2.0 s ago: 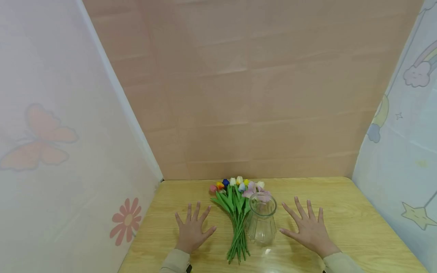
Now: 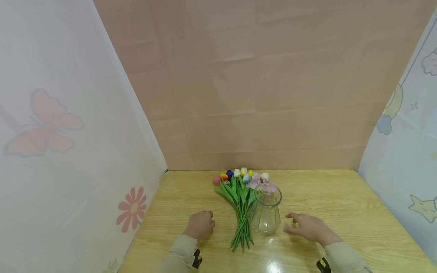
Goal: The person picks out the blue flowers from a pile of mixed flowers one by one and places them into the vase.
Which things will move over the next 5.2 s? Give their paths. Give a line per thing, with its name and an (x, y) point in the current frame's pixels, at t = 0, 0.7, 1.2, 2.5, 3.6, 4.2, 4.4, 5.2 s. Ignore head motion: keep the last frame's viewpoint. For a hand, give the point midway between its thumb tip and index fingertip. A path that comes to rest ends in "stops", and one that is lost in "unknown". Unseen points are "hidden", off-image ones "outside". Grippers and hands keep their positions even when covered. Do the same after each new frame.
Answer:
clear glass vase: (266, 210) (266, 209) (271, 210) (278, 212) (279, 207) stops
pink orchid stem: (255, 194) (255, 194) (255, 194) (255, 194) (255, 194) (260, 196) (260, 196) (202, 164)
left hand: (215, 223) (217, 221) (217, 221) (220, 221) (249, 221) (253, 222) (255, 219) (205, 190)
right hand: (289, 226) (275, 217) (280, 219) (285, 219) stops

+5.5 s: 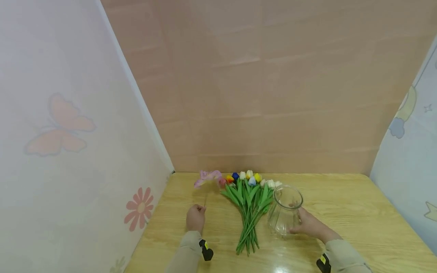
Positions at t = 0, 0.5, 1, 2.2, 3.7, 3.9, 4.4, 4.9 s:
pink orchid stem: (207, 190) (209, 200) stops
white tulip: (259, 204) (259, 204) (259, 204) (259, 203) (203, 186) (202, 192) (201, 199) (201, 201)
left hand: (207, 211) (209, 217) (208, 216) (253, 228) (203, 205) (201, 211) (200, 216) (199, 220)

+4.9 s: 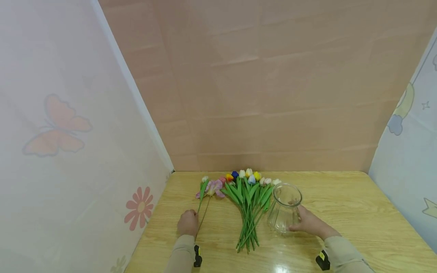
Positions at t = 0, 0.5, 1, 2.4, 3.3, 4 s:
pale yellow tulip: (262, 202) (262, 202) (262, 202) (261, 201) (260, 163) (215, 155)
left hand: (199, 219) (212, 204) (254, 210) (256, 218) (250, 187) (212, 181)

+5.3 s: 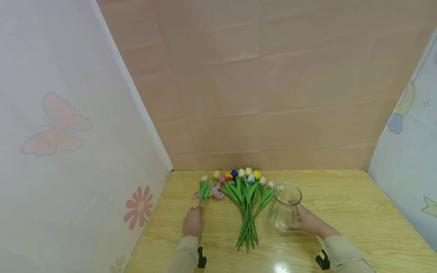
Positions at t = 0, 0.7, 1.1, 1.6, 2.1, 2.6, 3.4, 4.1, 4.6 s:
pale pink tulip: (259, 202) (259, 202) (259, 202) (259, 202) (259, 202) (258, 203) (258, 184) (235, 156) (206, 172)
left hand: (204, 214) (215, 200) (238, 199) (253, 223) (254, 228) (254, 224) (253, 202) (229, 188) (207, 199)

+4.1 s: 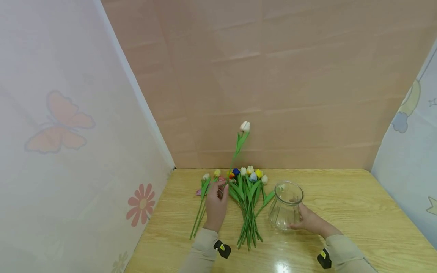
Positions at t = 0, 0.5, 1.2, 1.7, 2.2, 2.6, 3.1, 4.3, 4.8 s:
pale pink tulip: (236, 155) (207, 171) (205, 191) stops
light blue tulip: (249, 197) (249, 197) (249, 197) (249, 197) (249, 197) (249, 197) (249, 197) (248, 196) (246, 174)
left hand: (231, 186) (208, 197) (203, 212) (202, 215) (211, 204) (233, 199) (249, 211) (249, 212) (242, 192)

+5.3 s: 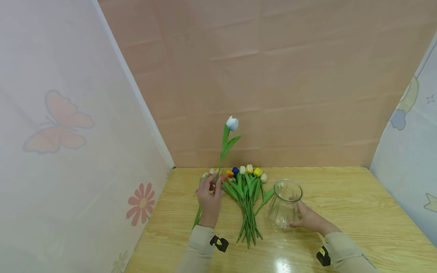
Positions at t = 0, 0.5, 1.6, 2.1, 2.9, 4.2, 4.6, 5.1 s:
light blue tulip: (223, 155) (208, 168) (207, 193) stops
cream tulip: (249, 190) (249, 190) (249, 190) (249, 190) (249, 190) (249, 189) (250, 190) (246, 180)
left hand: (222, 180) (210, 188) (209, 209) (212, 206) (253, 209) (256, 218) (256, 214) (249, 201)

